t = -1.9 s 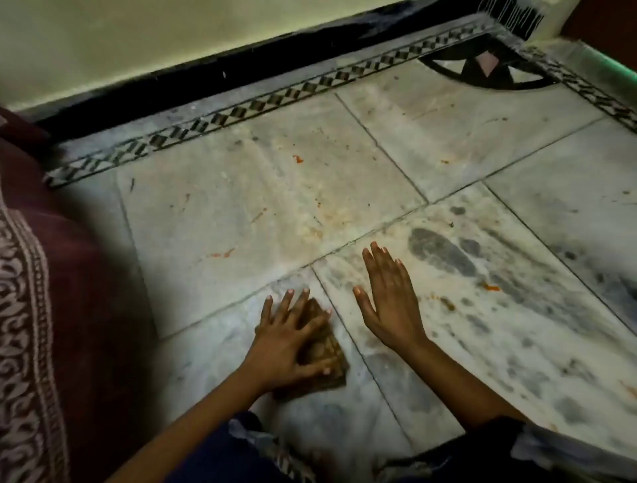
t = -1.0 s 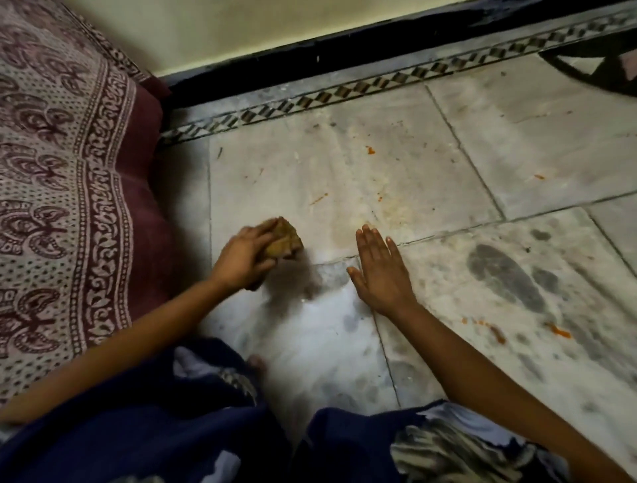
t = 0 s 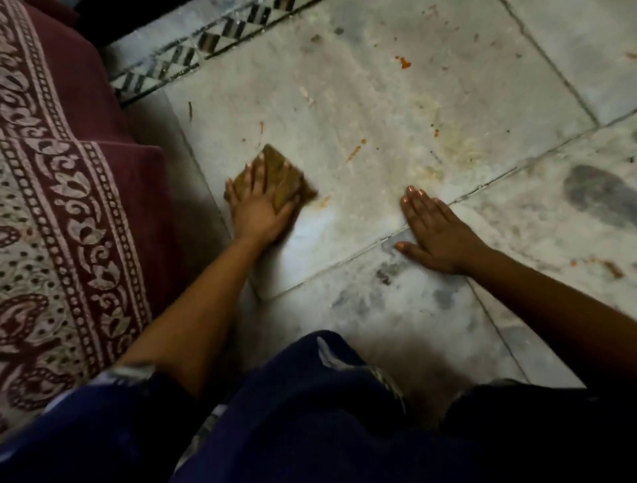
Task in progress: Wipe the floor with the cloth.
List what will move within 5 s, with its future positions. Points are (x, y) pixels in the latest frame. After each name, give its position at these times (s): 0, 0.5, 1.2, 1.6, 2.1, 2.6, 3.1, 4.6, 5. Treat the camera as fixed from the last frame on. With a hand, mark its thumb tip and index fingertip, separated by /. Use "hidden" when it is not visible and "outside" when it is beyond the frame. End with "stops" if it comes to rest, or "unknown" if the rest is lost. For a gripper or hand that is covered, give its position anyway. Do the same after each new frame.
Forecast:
folded olive-brown cloth: (271, 182) (285, 182) (315, 228) (315, 179) (320, 132) (341, 133) (345, 141) (277, 146) (253, 117)
left hand: (298, 195)/(276, 165) (312, 196)/(297, 162) (340, 252)/(335, 212) (352, 206)/(337, 164) (356, 149)/(344, 119) (368, 150)/(358, 124) (372, 161)/(365, 131) (305, 158)/(288, 125) (280, 124)/(260, 100)
right hand: (400, 241)/(405, 193) (386, 229)/(399, 186) (389, 226)/(399, 187) (388, 226)/(399, 188) (388, 195)/(405, 156) (387, 195)/(405, 156) (387, 195)/(404, 156) (355, 165)/(366, 129) (354, 166)/(366, 130)

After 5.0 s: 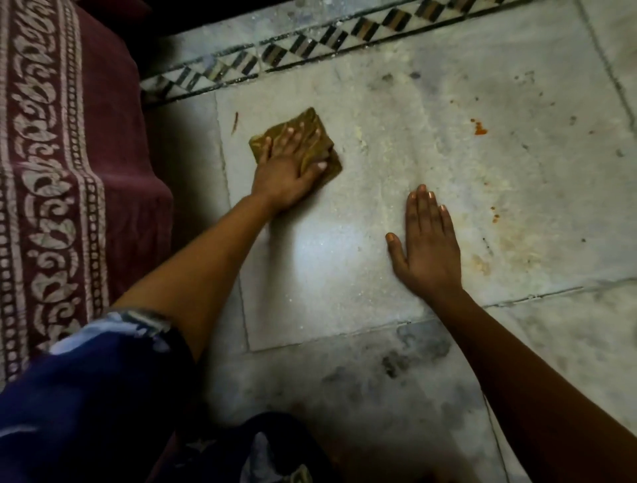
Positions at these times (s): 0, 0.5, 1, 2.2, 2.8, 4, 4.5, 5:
folded olive-brown cloth: (297, 148) (311, 133) (297, 131) (399, 124) (437, 94) (463, 81) (440, 72) (455, 78)
left hand: (322, 164)/(309, 131) (346, 153)/(327, 121) (331, 148)/(314, 115) (438, 143)/(429, 102) (468, 119)/(463, 79) (487, 107)/(489, 67) (463, 90)/(463, 50) (486, 98)/(483, 57)
right hand: (391, 231)/(415, 193) (392, 230)/(416, 190) (391, 229)/(418, 192) (523, 229)/(564, 202) (524, 218)/(566, 195) (526, 218)/(567, 195) (524, 219)/(565, 196) (556, 218)/(607, 197)

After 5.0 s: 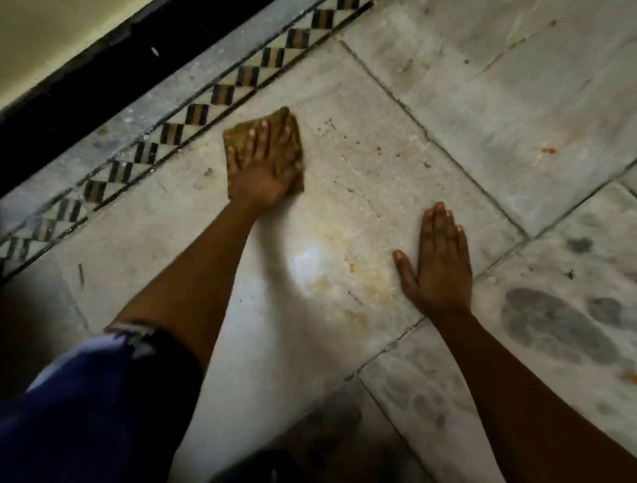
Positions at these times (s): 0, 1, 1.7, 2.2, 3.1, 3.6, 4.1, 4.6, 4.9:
folded olive-brown cloth: (264, 153) (325, 199) (356, 132) (375, 157) (369, 201) (327, 242) (336, 296) (352, 295) (332, 288)
left hand: (299, 161)/(281, 125) (344, 221)/(345, 185) (384, 147)/(382, 113) (403, 173)/(407, 137) (369, 233)/(392, 207) (344, 270)/(350, 232) (354, 328)/(366, 284) (378, 321)/(383, 277) (352, 316)/(355, 274)
right hand: (399, 247)/(433, 209) (398, 246)/(430, 209) (397, 246)/(430, 209) (402, 245)/(430, 210) (408, 244)/(445, 210) (407, 243)/(444, 210) (414, 254)/(438, 217) (408, 306)/(429, 261) (409, 311)/(429, 262)

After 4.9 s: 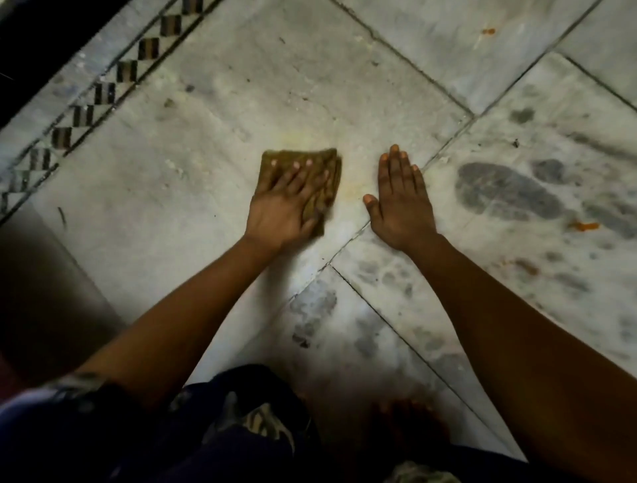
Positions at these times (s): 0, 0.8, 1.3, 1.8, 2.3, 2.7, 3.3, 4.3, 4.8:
folded olive-brown cloth: (298, 189) (344, 177) (296, 150) (227, 145) (280, 151) (336, 104) (329, 142) outside outside
left hand: (318, 209)/(319, 178) (368, 203)/(376, 163) (327, 169)/(316, 129) (262, 154)/(242, 118) (301, 178)/(308, 131) (363, 130)/(369, 92) (325, 96)/(337, 77) outside outside
right hand: (368, 195)/(386, 154) (393, 181)/(412, 145) (387, 188)/(408, 148) (388, 187)/(410, 147) (391, 185)/(414, 147) (393, 185)/(414, 145) (468, 123)/(498, 70) outside outside

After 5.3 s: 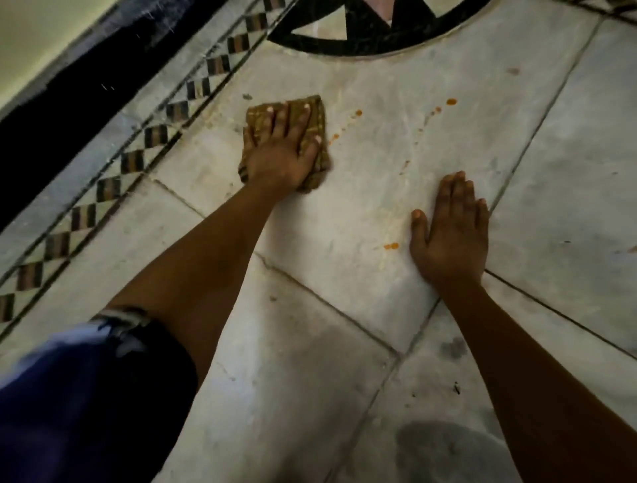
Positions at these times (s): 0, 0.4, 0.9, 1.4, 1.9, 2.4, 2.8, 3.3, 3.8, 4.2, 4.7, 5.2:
folded olive-brown cloth: (285, 140) (291, 219) (302, 209) (315, 192) (331, 143) (334, 143) (346, 129) (358, 125) (303, 125) (380, 149) (385, 156) (416, 156)
left hand: (313, 137)/(304, 105) (318, 236)/(319, 196) (329, 235)/(330, 194) (343, 214)/(342, 173) (367, 165)/(364, 134) (362, 165)/(367, 139) (374, 148)/(371, 121) (394, 134)/(391, 108) (344, 125)/(332, 97) (407, 163)/(420, 129) (412, 168)/(419, 139) (439, 169)/(449, 142)
right hand: (417, 211)/(451, 178) (418, 209)/(451, 177) (420, 209)/(452, 177) (419, 210)/(451, 179) (419, 209)/(451, 178) (419, 209)/(451, 179) (420, 210)/(450, 179) (423, 210)/(451, 178) (455, 216)/(489, 183) stops

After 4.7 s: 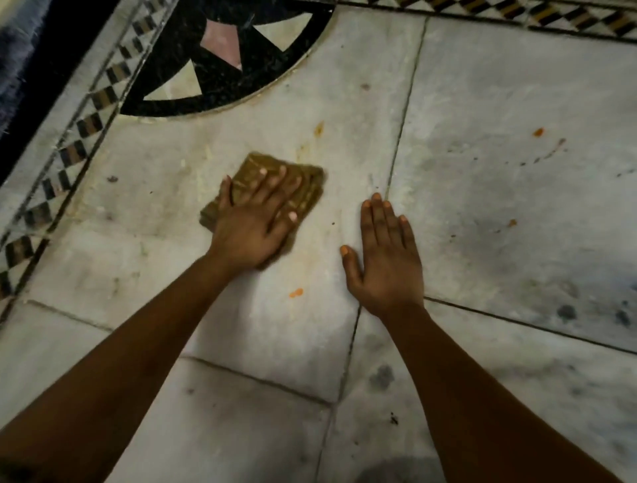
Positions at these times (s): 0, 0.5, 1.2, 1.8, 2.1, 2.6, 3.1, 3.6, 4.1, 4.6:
folded olive-brown cloth: (265, 204) (293, 196) (305, 132) (298, 128) (247, 197) (250, 268) (242, 341) (253, 342) (242, 333) (247, 318)
left hand: (292, 209)/(294, 176) (315, 205)/(322, 172) (341, 133)/(330, 99) (332, 129)/(324, 100) (278, 197)/(272, 160) (282, 276)/(275, 226) (274, 365)/(276, 312) (287, 366)/(288, 314) (278, 359)/(273, 304) (279, 344)/(277, 293)
right hand: (346, 243)/(369, 201) (348, 244)/(369, 202) (347, 243)/(370, 203) (346, 244)/(369, 203) (347, 243)/(369, 202) (356, 237)/(371, 199) (348, 305)/(361, 254) (351, 303)/(373, 259) stops

